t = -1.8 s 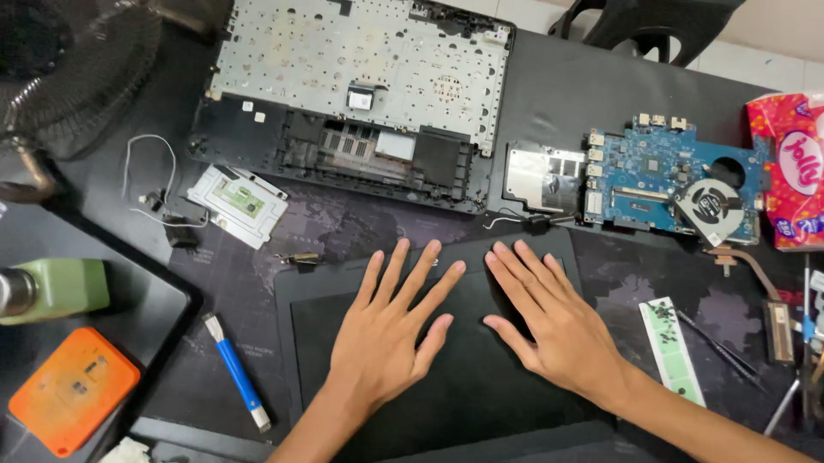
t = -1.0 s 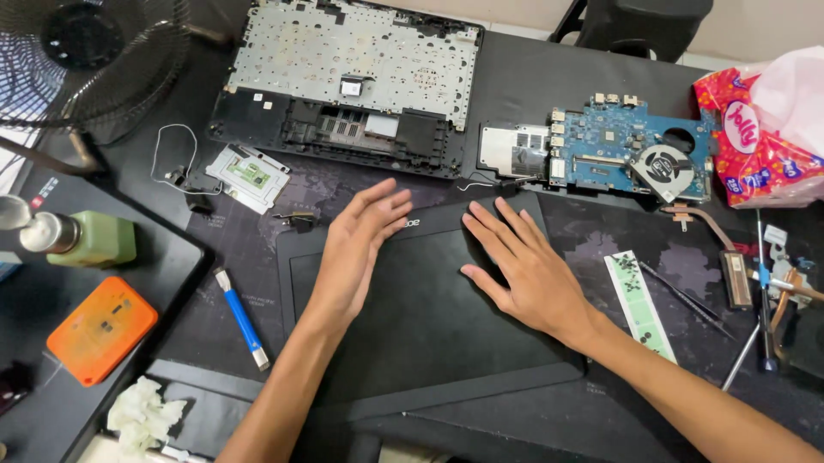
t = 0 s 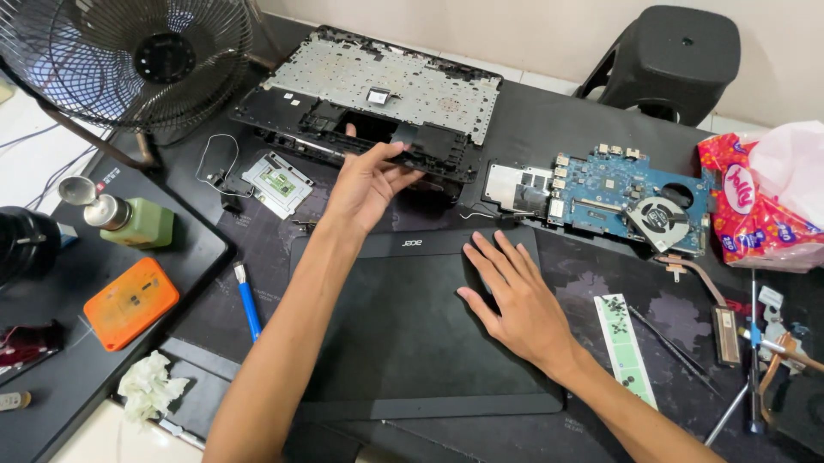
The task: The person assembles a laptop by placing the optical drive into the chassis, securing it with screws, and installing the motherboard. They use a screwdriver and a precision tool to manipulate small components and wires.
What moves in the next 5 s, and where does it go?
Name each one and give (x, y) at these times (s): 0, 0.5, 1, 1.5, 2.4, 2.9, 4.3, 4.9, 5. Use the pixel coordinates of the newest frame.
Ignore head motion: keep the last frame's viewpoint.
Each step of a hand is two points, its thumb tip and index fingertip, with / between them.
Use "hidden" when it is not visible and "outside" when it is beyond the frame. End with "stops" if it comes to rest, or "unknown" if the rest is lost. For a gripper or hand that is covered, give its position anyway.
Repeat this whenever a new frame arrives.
laptop top case with silver keyboard backplate: (373, 103) (390, 141) (344, 196) (343, 195) (349, 205) (366, 218) (323, 217) (371, 226) (371, 220)
silver touchpad with green circuit board: (278, 183) (278, 183) hidden hidden (560, 141) (544, 177) (541, 179) (434, 280) (390, 298)
left hand: (393, 148)/(346, 127) (341, 228)/(332, 148) (250, 321)/(267, 201) (258, 325)/(267, 208) (285, 317)/(287, 208) (290, 322)/(297, 216) (240, 313)/(264, 218) (334, 341)/(332, 229) (346, 347)/(348, 238)
right hand: (462, 295)/(470, 248) (462, 292)/(470, 248) (454, 258)/(450, 226) (444, 194)/(441, 158) (600, 133)/(603, 111) (568, 164)/(564, 144) (573, 193)/(516, 145) (448, 285)/(430, 276) (414, 311)/(404, 248)

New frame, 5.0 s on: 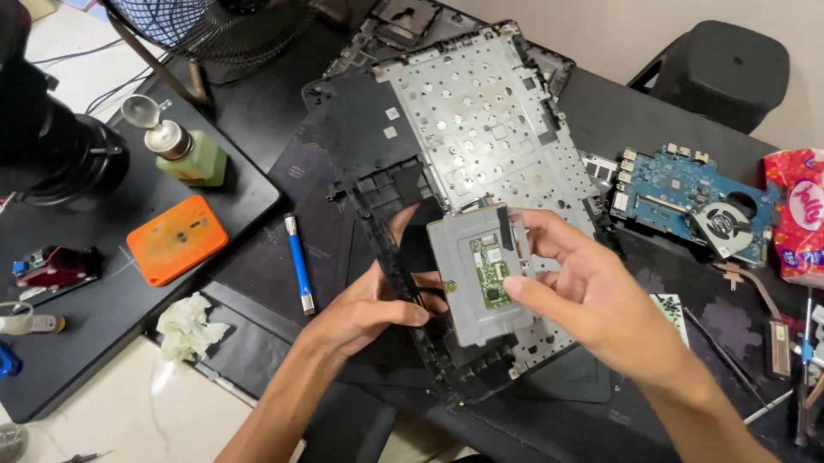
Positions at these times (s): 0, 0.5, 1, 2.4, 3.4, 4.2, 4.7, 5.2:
laptop top case with silver keyboard backplate: (457, 193) (490, 216) (496, 220) (490, 240) (463, 295) (476, 293) (478, 271) (478, 271)
silver touchpad with green circuit board: (482, 273) (456, 272) (451, 274) (435, 272) (410, 301) (423, 301) stops
black and blue precision screwdriver: (806, 367) (806, 367) (806, 367) (806, 367) (806, 367) (806, 367) outside outside
left hand: (422, 319)/(421, 210) (436, 339)/(449, 262) (433, 341)/(450, 260) (405, 324)/(435, 262) (381, 334)/(405, 295) (424, 325)/(402, 248) (638, 336)/(659, 296) (763, 346)/(785, 335)
right hand: (513, 288)/(501, 224) (472, 291)/(474, 217) (481, 281)/(471, 216) (555, 274)/(535, 232) (529, 460)/(534, 394) (553, 439)/(558, 389) outside outside

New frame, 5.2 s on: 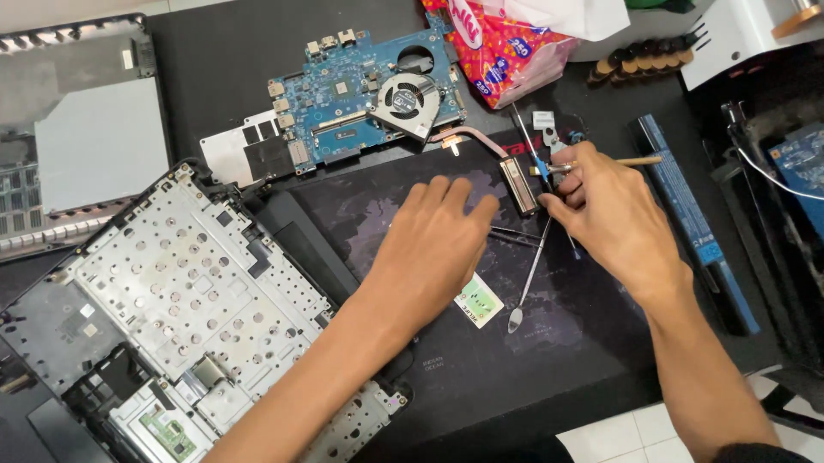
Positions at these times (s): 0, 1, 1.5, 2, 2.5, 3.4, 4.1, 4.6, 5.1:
black and blue precision screwdriver: (547, 183) (580, 145) (582, 149) (499, 189) (486, 197) (479, 208) (195, 319) outside outside
tiny black screw: hidden hidden hidden (345, 198) (346, 204) (354, 220) (140, 409) outside hidden
left hand: (470, 235)/(478, 214) (451, 300)/(453, 292) (431, 245)/(428, 232) (326, 199)/(342, 199) (327, 208)/(342, 206) (306, 254)/(293, 219) (14, 438)/outside outside outside
right hand: (548, 199)/(560, 163) (574, 161)/(577, 132) (576, 163)/(594, 150) (510, 193)/(507, 174) (495, 205)/(485, 182) (484, 215)/(482, 200) (175, 292)/(132, 261) (27, 436)/outside outside

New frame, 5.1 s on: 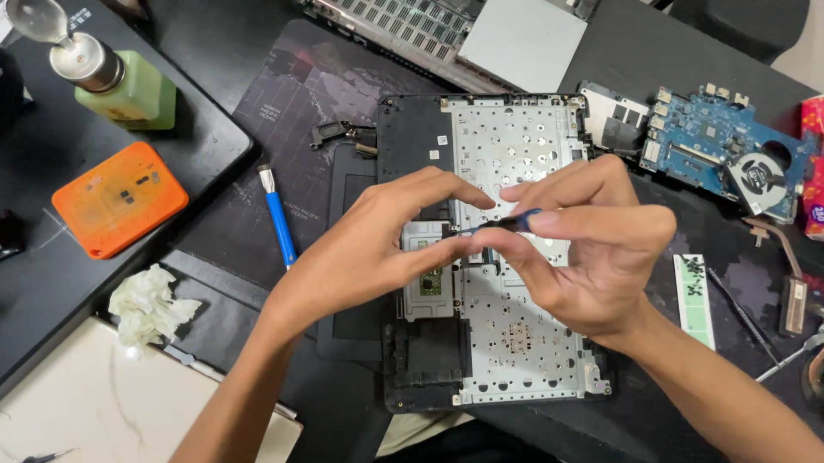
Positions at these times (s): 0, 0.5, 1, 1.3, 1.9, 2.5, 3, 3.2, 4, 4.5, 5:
black and blue precision screwdriver: (496, 225) (494, 226) (490, 223) (489, 226) (802, 239) outside outside outside outside outside (791, 297)
tiny black screw: hidden hidden hidden hidden hidden hidden hidden (757, 282) (738, 265) (736, 260) (616, 294)
left hand: (478, 250)/(484, 202) (486, 254)/(487, 205) (481, 259)/(483, 200) (484, 259)/(487, 211) (537, 271)/(537, 213) (647, 355)/(687, 348) (721, 332)/(734, 320) (754, 278)/(748, 285) (728, 261)/(730, 273) (729, 258)/(724, 270) (498, 199)/(507, 186)
right hand: (491, 245)/(543, 207) (491, 255)/(510, 215) (490, 240)/(514, 203) (504, 242)/(516, 208) (818, 252)/outside outside outside outside outside outside outside

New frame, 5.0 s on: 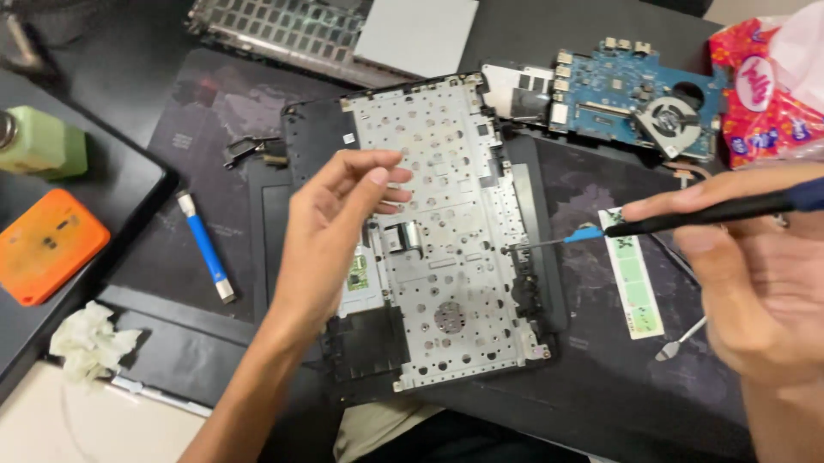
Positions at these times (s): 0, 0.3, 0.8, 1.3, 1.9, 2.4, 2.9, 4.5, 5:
laptop top case with silver keyboard backplate: (415, 234) (415, 234) (415, 234) (415, 234) (415, 234) (415, 234) (415, 234) (403, 258) (371, 259)
silver touchpad with green circuit board: (359, 273) (359, 273) (359, 273) (359, 273) (359, 273) (359, 273) (359, 273) (321, 306) (321, 345)
black and blue precision screwdriver: (663, 223) (462, 278) (422, 306) (418, 278) (412, 296) (405, 317) (388, 305) (525, 292) (525, 292)
tiny black screw: (512, 248) (373, 288) (340, 299) hidden hidden hidden hidden hidden hidden
left hand: (381, 176)/(397, 162) (305, 168)/(324, 153) (343, 284)/(359, 255) (388, 321)/(406, 291) (390, 310)/(404, 292) (387, 332)/(401, 306) (392, 281)/(423, 262) (343, 82)/(321, 96) (189, 130)/(199, 164)
right hand: (694, 214)/(714, 196) (470, 277)/(502, 247) (406, 328)/(407, 316) (402, 315)/(397, 292) (397, 328)/(399, 306) (383, 359)/(390, 333) (403, 331)/(392, 318) unknown

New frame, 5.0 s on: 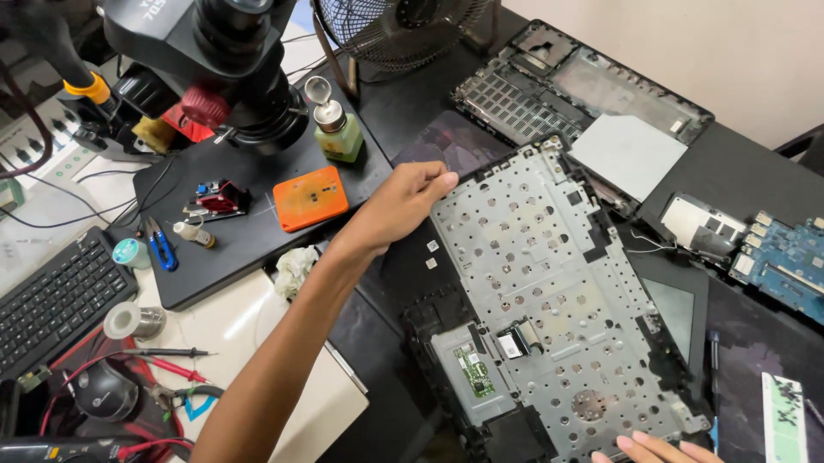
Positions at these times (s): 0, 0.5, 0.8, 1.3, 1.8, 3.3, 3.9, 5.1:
laptop top case with silver keyboard backplate: (541, 322) (577, 365) (560, 358) (585, 343) (580, 341) (577, 329) (587, 288) (576, 319)
silver touchpad with green circuit board: (472, 373) (587, 447) (595, 437) (616, 409) (611, 410) (592, 394) (639, 337) (576, 374)
left hand: (455, 178)/(444, 201) (419, 286)/(435, 278) (418, 298)/(427, 298) (430, 284)/(439, 274) (414, 297)/(425, 286) (454, 310)/(451, 273) (432, 254)/(440, 251) outside/(696, 395)

